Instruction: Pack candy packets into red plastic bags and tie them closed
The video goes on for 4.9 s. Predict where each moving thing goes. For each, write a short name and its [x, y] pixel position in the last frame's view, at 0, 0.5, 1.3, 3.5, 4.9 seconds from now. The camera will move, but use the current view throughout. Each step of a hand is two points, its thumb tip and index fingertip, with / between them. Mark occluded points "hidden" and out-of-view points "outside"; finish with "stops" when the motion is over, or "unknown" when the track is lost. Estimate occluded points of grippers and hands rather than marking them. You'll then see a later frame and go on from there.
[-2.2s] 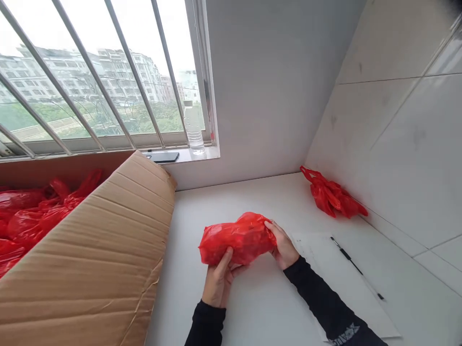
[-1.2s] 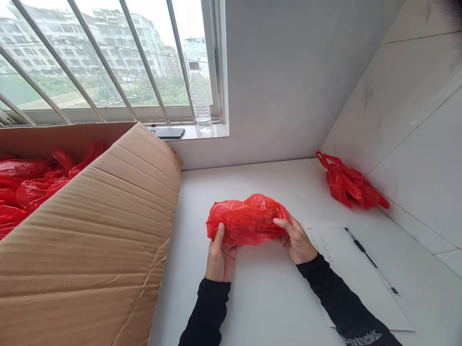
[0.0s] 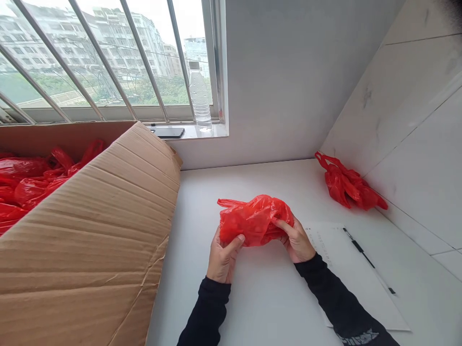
red plastic bag of candy: [255, 221] [252, 223] [242, 219] [241, 238] [247, 238]
left hand: [243, 234]/[236, 221] [241, 233]/[236, 225] [232, 235]/[222, 223] unknown
right hand: [274, 217]/[272, 207] [273, 218]/[270, 211] [272, 225]/[265, 211] [254, 238]/[255, 223] [263, 225]/[263, 235]

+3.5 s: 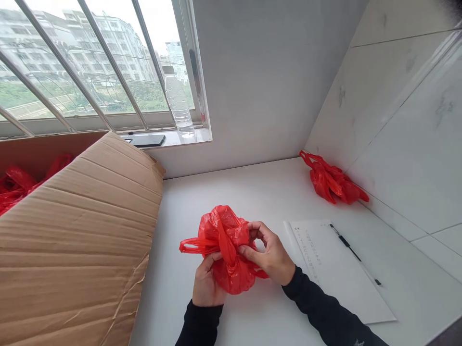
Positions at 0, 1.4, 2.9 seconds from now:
right hand: [241, 249]/[242, 232] [251, 233]/[251, 243] [253, 231]/[249, 243]

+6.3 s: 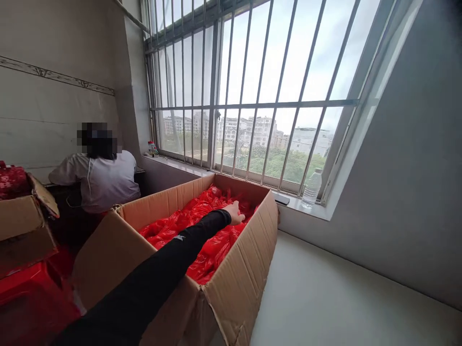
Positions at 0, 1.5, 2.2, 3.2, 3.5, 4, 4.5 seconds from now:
red plastic bag of candy: hidden outside [353, 293] [360, 304] [360, 306] [356, 305] [356, 308]

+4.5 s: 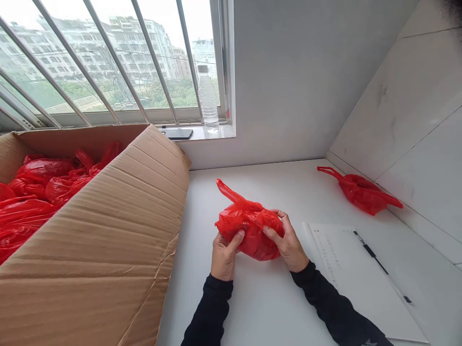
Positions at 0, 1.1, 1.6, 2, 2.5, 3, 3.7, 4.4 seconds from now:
red plastic bag of candy: [250, 231] [258, 247] [256, 246] [250, 242] [256, 233] [243, 226] [249, 219] [244, 237]
left hand: [244, 230]/[240, 221] [242, 228]/[250, 229] [250, 233]/[248, 227] [239, 227]/[240, 224] [257, 238]/[250, 222] [239, 227]/[236, 219] [243, 228]/[243, 226] [231, 231]/[234, 232]
right hand: [266, 225]/[269, 214] [264, 227]/[263, 220] [267, 224]/[262, 217] [263, 227]/[259, 221] [273, 219]/[269, 210] [261, 231]/[262, 211] [272, 230]/[269, 231] [273, 216]/[266, 212]

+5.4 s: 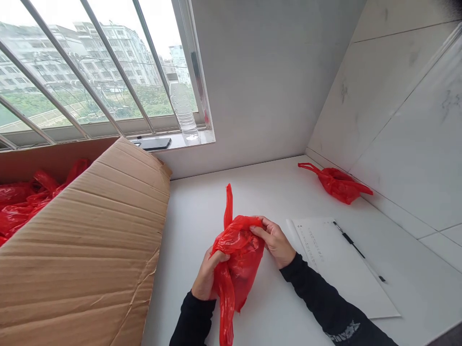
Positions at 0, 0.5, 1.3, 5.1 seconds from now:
red plastic bag of candy: [237, 259] [238, 258] [229, 248] hidden
red plastic bag of candy: [339, 185] [339, 185] [339, 185] [305, 179]
left hand: [230, 253]/[230, 251] [228, 244]/[234, 245] [207, 235]/[221, 232] [252, 239]/[256, 236]
right hand: [252, 225]/[249, 223] [247, 234]/[250, 219] [237, 268]/[248, 211] [311, 174]/[309, 174]

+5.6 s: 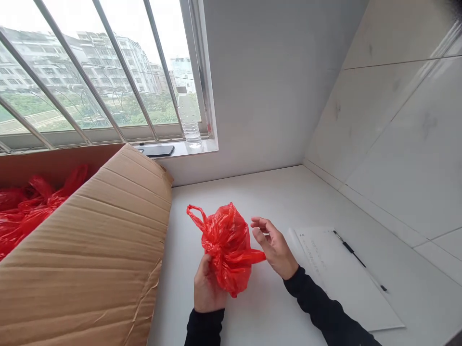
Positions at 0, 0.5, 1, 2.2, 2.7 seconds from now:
red plastic bag of candy: [227, 248] [246, 253] [244, 253] [252, 266] [254, 276]
left hand: [214, 249]/[220, 248] [233, 248]/[236, 241] [224, 245]/[232, 241] [247, 249]/[245, 241] [248, 252]/[247, 242]
right hand: [255, 229]/[251, 222] [265, 228]/[256, 227] [263, 232]/[257, 226] [257, 240]/[257, 243] [256, 245]/[256, 248]

